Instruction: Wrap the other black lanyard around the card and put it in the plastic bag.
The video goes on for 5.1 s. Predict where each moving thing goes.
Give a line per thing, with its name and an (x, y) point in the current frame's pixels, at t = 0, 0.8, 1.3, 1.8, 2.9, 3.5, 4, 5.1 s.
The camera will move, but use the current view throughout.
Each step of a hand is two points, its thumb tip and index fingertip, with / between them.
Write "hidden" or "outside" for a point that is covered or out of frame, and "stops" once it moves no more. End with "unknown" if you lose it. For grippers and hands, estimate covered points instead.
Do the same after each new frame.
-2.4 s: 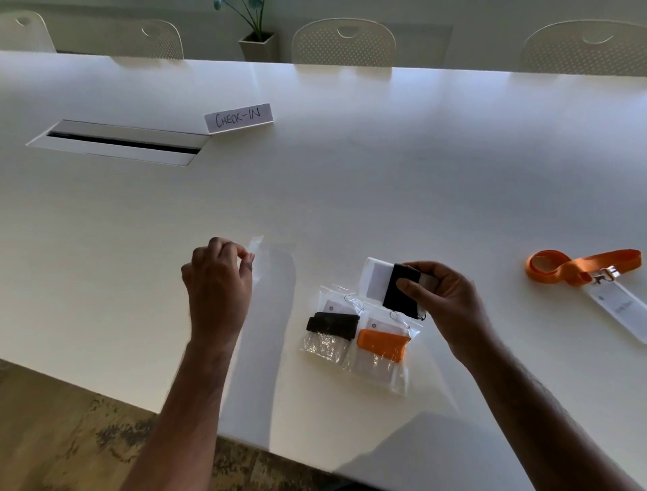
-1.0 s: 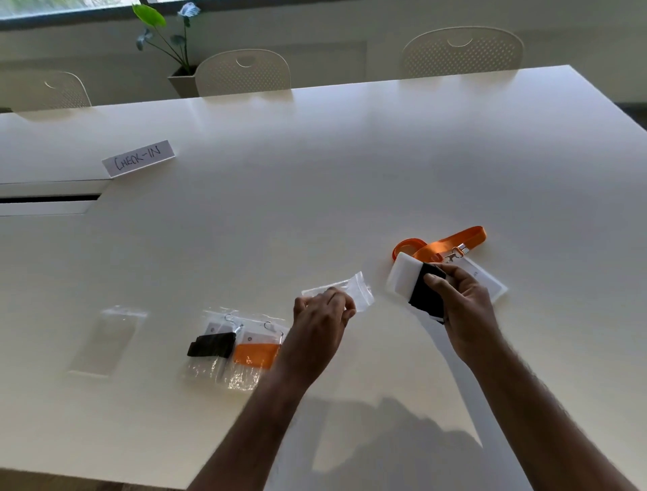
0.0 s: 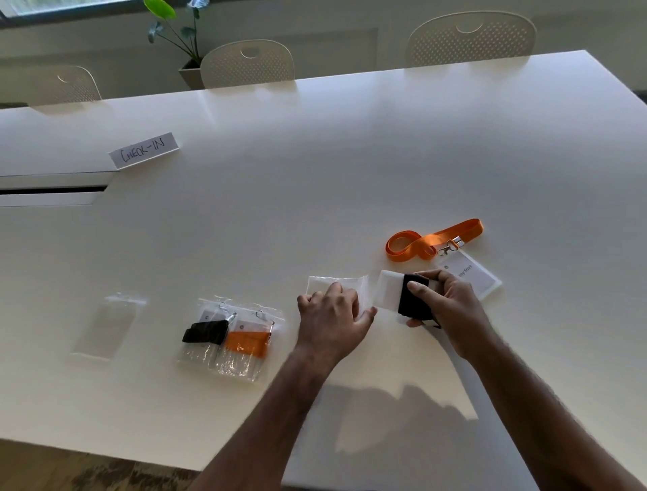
card with black lanyard: (408, 295) (387, 300) (387, 295) (382, 279) (368, 263) (367, 263) (353, 276) (349, 291)
clear plastic zip bag: (340, 286) (338, 285) (345, 279) (343, 265) (357, 259) (360, 262) (350, 273) (347, 295)
left hand: (373, 305)/(351, 316) (358, 299)/(348, 311) (365, 299)/(357, 308) (366, 284)/(364, 289) (376, 288)/(371, 286) (382, 291)/(379, 288) (367, 293)/(355, 261) (362, 293)/(354, 275)
right hand: (410, 288)/(412, 279) (382, 296)/(389, 285) (386, 290)/(391, 278) (388, 277)/(392, 262) (386, 271)/(389, 263) (388, 270)/(387, 261) (375, 277)/(367, 265) (372, 273)/(365, 260)

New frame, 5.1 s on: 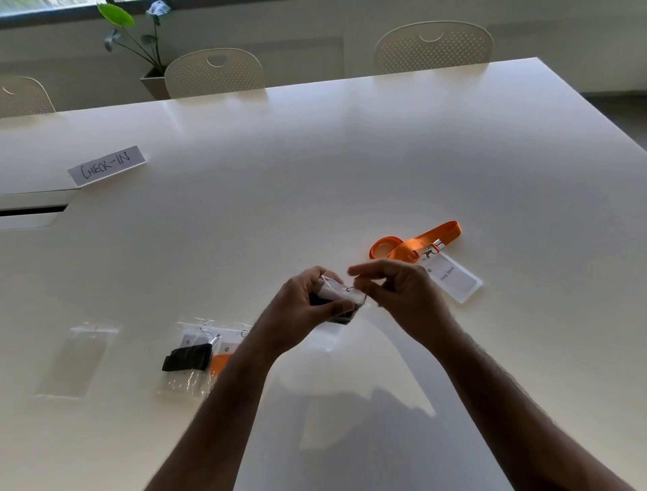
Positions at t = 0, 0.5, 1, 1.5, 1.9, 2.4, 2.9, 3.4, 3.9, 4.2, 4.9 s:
card with black lanyard: (338, 304) (342, 301) (351, 301) (348, 300) (345, 303) (349, 306) (350, 298) (339, 300) (337, 303) (346, 308) (345, 306)
clear plastic zip bag: (336, 308) (342, 305) (351, 303) (348, 302) (345, 306) (350, 309) (351, 301) (339, 303) (337, 306) (347, 311) (346, 309)
left hand: (351, 305)/(342, 287) (342, 288)/(336, 271) (331, 284)/(334, 284) (337, 274)/(336, 281) (345, 279)/(344, 282) (348, 271)/(344, 278) (328, 274)/(332, 276) (318, 274)/(322, 273) (315, 272)/(318, 273) (324, 278)/(327, 279) (328, 272)/(329, 272)
right hand: (359, 283)/(351, 271) (367, 278)/(364, 274) (370, 279)/(367, 273) (368, 281)/(364, 274) (366, 286)/(364, 281) (367, 278)/(367, 276) (381, 271)/(378, 272) (371, 280)/(370, 281) stops

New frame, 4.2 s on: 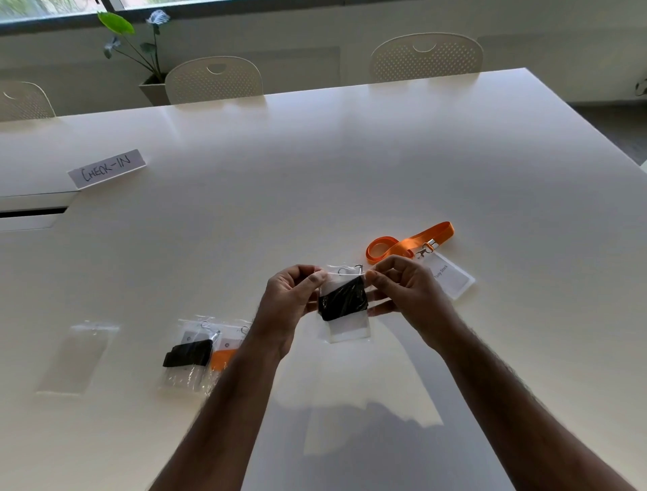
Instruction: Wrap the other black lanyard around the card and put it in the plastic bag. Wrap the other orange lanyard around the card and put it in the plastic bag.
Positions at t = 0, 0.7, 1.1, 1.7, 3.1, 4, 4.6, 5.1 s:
card with black lanyard: (344, 302) (343, 299) (338, 300) (320, 304) (176, 347) (182, 346) stops
clear plastic zip bag: (345, 305) (343, 302) (338, 304) (321, 307) (176, 352) stops
left hand: (322, 275)/(325, 275) (327, 268)/(327, 269) (326, 268)/(330, 270) (302, 272)/(312, 272) (173, 336)/(166, 316) (173, 319)/(159, 295) (280, 291)/(264, 259) (367, 296)/(346, 253)
right hand: (372, 276)/(370, 277) (368, 273)/(368, 276) (360, 279)/(355, 273) (349, 276)/(340, 277) (203, 334)/(206, 312) (221, 323)/(228, 298) (300, 306)/(317, 270) (389, 292)/(410, 257)

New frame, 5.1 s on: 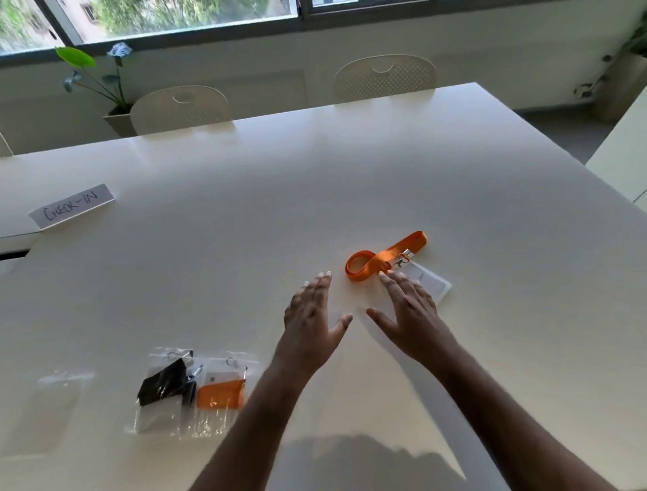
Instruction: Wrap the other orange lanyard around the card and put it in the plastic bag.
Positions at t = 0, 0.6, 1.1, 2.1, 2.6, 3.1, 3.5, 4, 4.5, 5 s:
card with orange lanyard: (406, 266) (407, 273) (392, 280) (346, 293) (340, 287) (327, 277) (328, 296) (350, 327) (354, 321) (313, 289)
left hand: (350, 312)/(326, 272) (375, 320)/(349, 285) (376, 322)/(354, 290) (340, 303)/(331, 296) (326, 297)/(324, 286) (315, 285)/(312, 281) (317, 303)/(317, 298) (335, 328)/(337, 318) (326, 331)/(324, 321) (296, 300)/(289, 301)
right hand: (371, 306)/(387, 269) (414, 300)/(429, 269) (399, 295)/(408, 278) (378, 297)/(385, 287) (368, 300)/(364, 301) (330, 325)/(321, 334) (330, 289)/(313, 304) (352, 243)/(329, 243) (349, 265)/(331, 266) (327, 324)/(321, 325)

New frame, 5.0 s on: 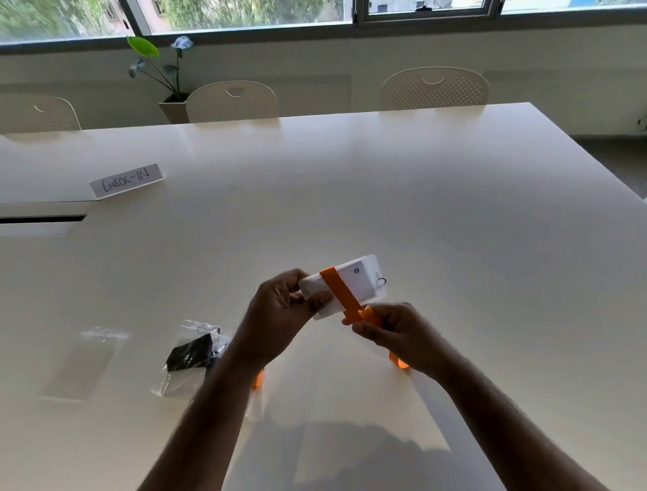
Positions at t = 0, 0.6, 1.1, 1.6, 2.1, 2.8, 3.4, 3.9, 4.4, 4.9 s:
card with orange lanyard: (343, 286) (327, 261) (351, 278) (372, 303) (379, 314) (360, 269) (338, 260) (352, 278) (363, 303) (364, 307)
left hand: (328, 294)/(321, 294) (315, 267)/(302, 275) (338, 280)/(331, 286) (356, 309)/(354, 305) (356, 315)/(358, 312) (344, 276)/(336, 279) (324, 266)/(318, 272) (338, 282)/(329, 286) (354, 301)/(351, 302) (353, 306)/(350, 305)
right hand: (354, 322)/(347, 322) (365, 306)/(350, 314) (379, 279)/(357, 277) (379, 263)/(366, 249) (387, 286)/(369, 276) (365, 300)/(362, 294) (370, 312)/(361, 311) (379, 285)/(363, 295) (375, 285)/(360, 292) (363, 305)/(360, 297)

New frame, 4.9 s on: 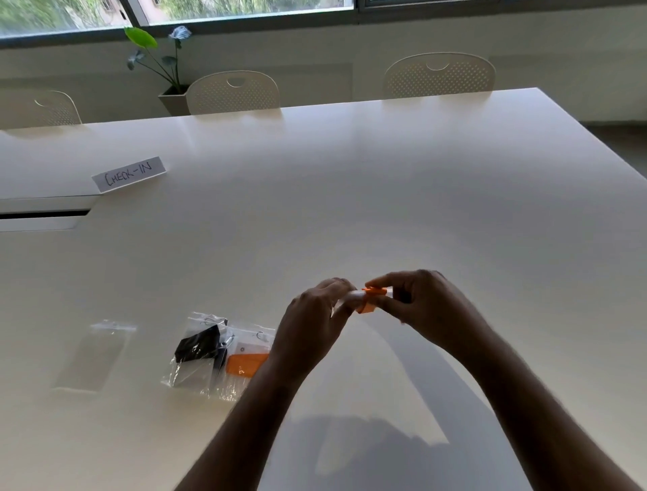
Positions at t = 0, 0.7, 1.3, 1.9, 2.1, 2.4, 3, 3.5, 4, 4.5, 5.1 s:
card with orange lanyard: (371, 298) (335, 302) (281, 304) (247, 307) (243, 309) (242, 309) (241, 308) (212, 303) (265, 295) (315, 279) (330, 279)
clear plastic zip bag: (95, 356) (95, 356) (95, 356) (90, 339) (93, 335) (93, 332) (109, 319) (149, 286) (220, 255) (255, 254) (288, 249)
left hand: (360, 297)/(357, 296) (318, 301)/(313, 302) (158, 329)/(132, 320) (133, 344)/(121, 334) (140, 334)/(118, 331) (123, 335)/(115, 334) (116, 327)/(112, 333) (148, 288)/(142, 293) (226, 277)/(216, 282) (281, 284)/(273, 291) (321, 284)/(314, 288)
right hand: (370, 295)/(367, 288) (332, 297)/(333, 291) (280, 300)/(281, 295) (247, 303)/(252, 296) (239, 304)/(250, 298) (238, 304)/(251, 297) (242, 302)/(248, 297) (207, 295)/(226, 292) (265, 285)/(272, 286) (317, 272)/(323, 271) (332, 278)/(333, 274)

